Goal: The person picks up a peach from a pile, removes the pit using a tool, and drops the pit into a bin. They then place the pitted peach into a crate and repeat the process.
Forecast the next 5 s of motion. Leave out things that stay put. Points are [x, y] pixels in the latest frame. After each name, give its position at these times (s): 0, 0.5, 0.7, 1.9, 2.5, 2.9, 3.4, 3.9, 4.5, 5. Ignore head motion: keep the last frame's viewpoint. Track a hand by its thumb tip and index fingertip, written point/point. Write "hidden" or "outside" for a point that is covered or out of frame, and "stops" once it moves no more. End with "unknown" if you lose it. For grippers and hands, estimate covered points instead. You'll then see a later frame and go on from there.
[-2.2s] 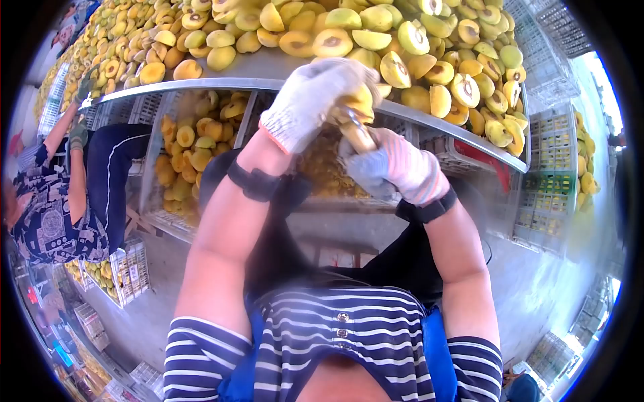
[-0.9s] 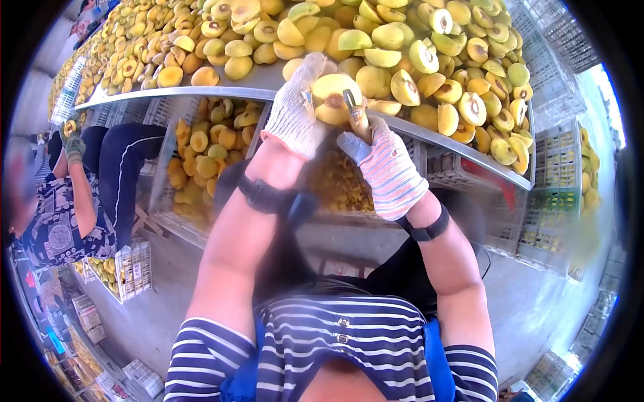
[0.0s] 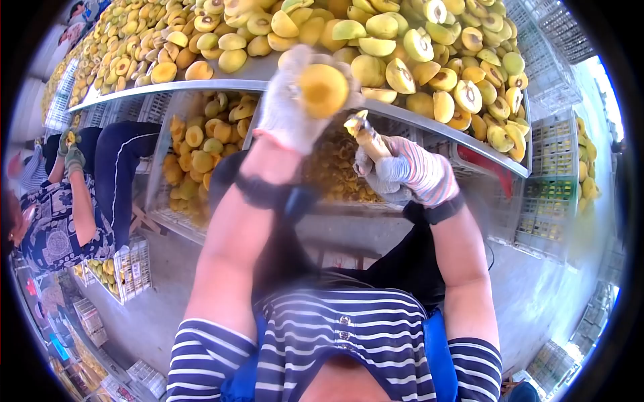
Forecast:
wooden-handled pitting tool: [369, 141] [358, 183] [359, 169] [361, 110] [394, 155] [401, 120] [365, 108] [354, 125] [365, 130] [385, 159]
yellow peach half: hidden hidden [291, 56] [362, 83] [211, 81] hidden hidden hidden hidden hidden
yellow peach half: hidden hidden hidden hidden [343, 84] [370, 71] [344, 85] [347, 98] [373, 105] hidden
left hand: [296, 46]/[323, 56] [308, 60]/[290, 40] [307, 40]/[301, 41] [344, 48]/[359, 60] [230, 73]/[214, 66] [353, 72]/[339, 56] [315, 44]/[341, 55] [353, 58]/[357, 82] [368, 64]/[386, 84] [295, 58]/[256, 46]
right hand: [380, 157]/[364, 163] [398, 205]/[401, 189] [391, 280]/[395, 257] [343, 140]/[338, 130] [394, 174]/[406, 156] [393, 139]/[406, 126] [353, 128]/[370, 111] [348, 142]/[361, 131] [357, 156]/[356, 157] [399, 170]/[408, 164]

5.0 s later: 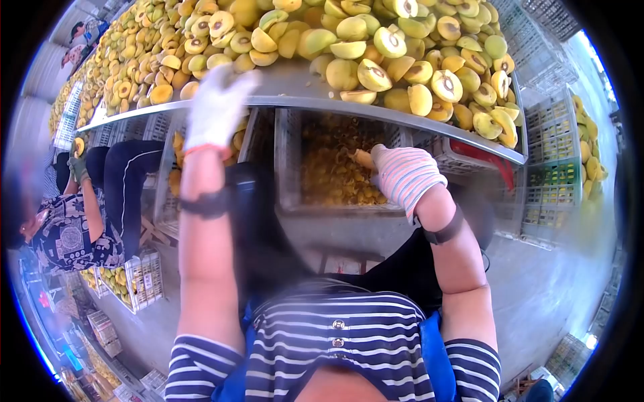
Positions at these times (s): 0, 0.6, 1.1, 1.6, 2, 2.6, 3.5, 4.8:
wooden-handled pitting tool: [363, 158] [383, 87] [348, 80] [374, 46] [325, 87] [332, 133] [365, 84] [339, 105]
yellow-green peach half: [342, 74] [350, 71] [322, 82] [284, 60] [293, 74] [267, 82] hidden hidden
left hand: [262, 73]/[232, 66] [364, 75]/[338, 59] [318, 63]/[329, 60] [259, 43]/[295, 42] [268, 44]/[302, 52] [240, 46]/[285, 56] [312, 61]/[337, 58] [297, 63]/[313, 63]
right hand: [378, 168]/[388, 161] [362, 110]/[373, 98] [317, 98]/[331, 66] [356, 60]/[374, 43] [325, 113]/[328, 102] [334, 154]/[342, 147] [335, 95]/[348, 85] [344, 118]/[351, 110]

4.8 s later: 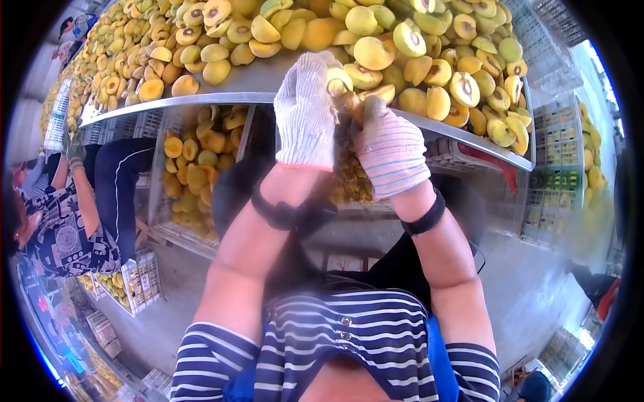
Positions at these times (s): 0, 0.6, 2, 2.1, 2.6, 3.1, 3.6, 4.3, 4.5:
wooden-handled pitting tool: [354, 107] [345, 122] [336, 144] [339, 143] [338, 163] [351, 187] [365, 176] [344, 176] [353, 181]
yellow-green peach half: [338, 83] [344, 97] [349, 129] [350, 130] [241, 108] hidden hidden hidden hidden
left hand: [313, 59]/[330, 59] [335, 64]/[344, 72] [360, 113]/[364, 107] [363, 114]/[366, 110] [201, 82]/[241, 79] [212, 213]/[203, 211] [216, 172]/[181, 161] [206, 122]/[191, 108] [193, 113]/[190, 106]
right hand: [360, 121]/[368, 112] [332, 146]/[338, 137] [328, 175]/[325, 164] [336, 180]/[331, 167] [346, 187]/[343, 176] [352, 212]/[355, 190] [360, 197]/[366, 184] [338, 193]/[339, 180] [355, 201]/[346, 188]

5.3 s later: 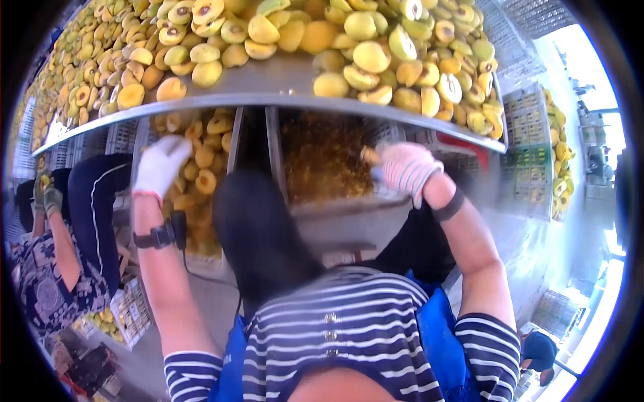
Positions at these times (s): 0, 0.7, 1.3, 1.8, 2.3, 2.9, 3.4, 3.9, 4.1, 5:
wooden-handled pitting tool: [371, 156] [445, 143] [361, 103] [364, 122] [368, 137] [402, 166] [393, 186] [424, 105] [416, 102] [360, 120]
yellow peach half: [330, 85] [327, 64] [349, 86] [364, 101] [375, 116] [259, 138] hidden hidden hidden hidden
yellow peach half: hidden hidden hidden hidden hidden hidden [379, 95] [397, 120] [395, 111] [360, 102]
left hand: [189, 145]/[183, 138] [325, 53]/[327, 54] [356, 74]/[346, 57] [365, 71]/[371, 71] [384, 84]/[383, 88] [249, 97]/[272, 103] [388, 81]/[356, 61] [395, 138]/[407, 95] [383, 134]/[399, 105] [348, 69]/[354, 72]
right hand: [377, 169]/[383, 158] [426, 160]/[433, 137] [345, 131]/[346, 112] [349, 142]/[348, 132] [360, 160]/[351, 159] [398, 197]/[393, 185] [406, 193]/[405, 188] [414, 117]/[400, 108] [404, 112]/[390, 107] [362, 152]/[365, 137]

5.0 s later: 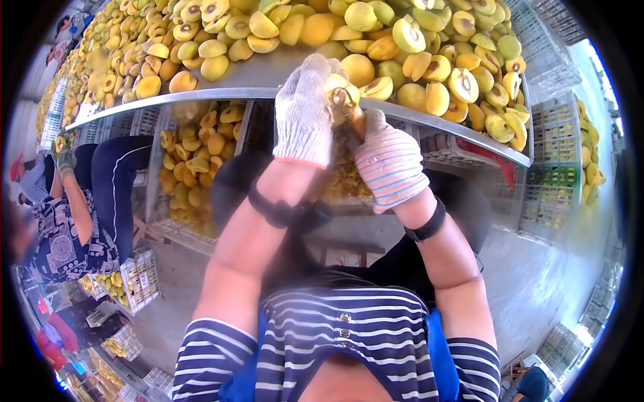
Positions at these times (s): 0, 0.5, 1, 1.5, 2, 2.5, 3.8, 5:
wooden-handled pitting tool: [355, 117] [352, 127] [377, 167] [439, 118] [421, 93] [365, 113] [376, 158] [408, 87]
yellow peach half: [341, 96] [356, 101] [231, 123] hidden hidden hidden hidden hidden
yellow peach half: [377, 88] [377, 88] [377, 88] [382, 81] [380, 105] [351, 86] [253, 109] hidden
yellow peach half: [356, 70] [356, 70] [356, 70] [356, 70] [356, 70] [356, 70] [356, 70] [376, 79]
left hand: [323, 61]/[337, 65] [345, 66]/[353, 65] [239, 83]/[237, 80] [391, 85]/[373, 78] [371, 81]/[381, 65] [330, 60]/[346, 51] [240, 68]/[271, 73] [377, 64]/[368, 61]
right hand: [354, 151]/[361, 135] [334, 153]/[332, 145] [378, 187]/[382, 168] [416, 128]/[426, 125] [395, 104]/[387, 95] [338, 131]/[349, 121] [377, 180]/[388, 165] [381, 100]/[390, 99]

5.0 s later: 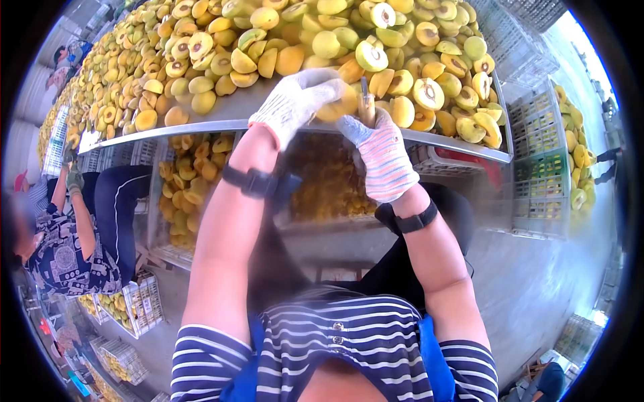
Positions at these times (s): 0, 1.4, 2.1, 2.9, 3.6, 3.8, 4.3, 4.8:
wooden-handled pitting tool: [366, 105] [342, 122] [318, 152] [319, 176] [358, 154] [355, 141] [305, 125] [295, 150]
yellow peach half: [337, 102] [301, 125] [298, 139] [309, 156] hidden hidden hidden hidden
yellow-green peach half: [299, 85] [299, 85] [299, 85] [299, 85] [294, 95] [293, 99] [289, 108] [298, 125]
left hand: [336, 87]/[331, 86] [284, 90]/[309, 99] [294, 101]/[310, 112] [324, 123]/[334, 132] [324, 83]/[297, 70] [317, 74]/[301, 71] [257, 76]/[295, 84] [286, 88]/[305, 105]
right hand: [342, 120]/[352, 117] [326, 144]/[335, 125] [327, 161]/[336, 153] [316, 200]/[320, 189] [354, 171]/[368, 158] [345, 159]/[362, 146] [317, 171]/[295, 142] [280, 170]/[280, 163]

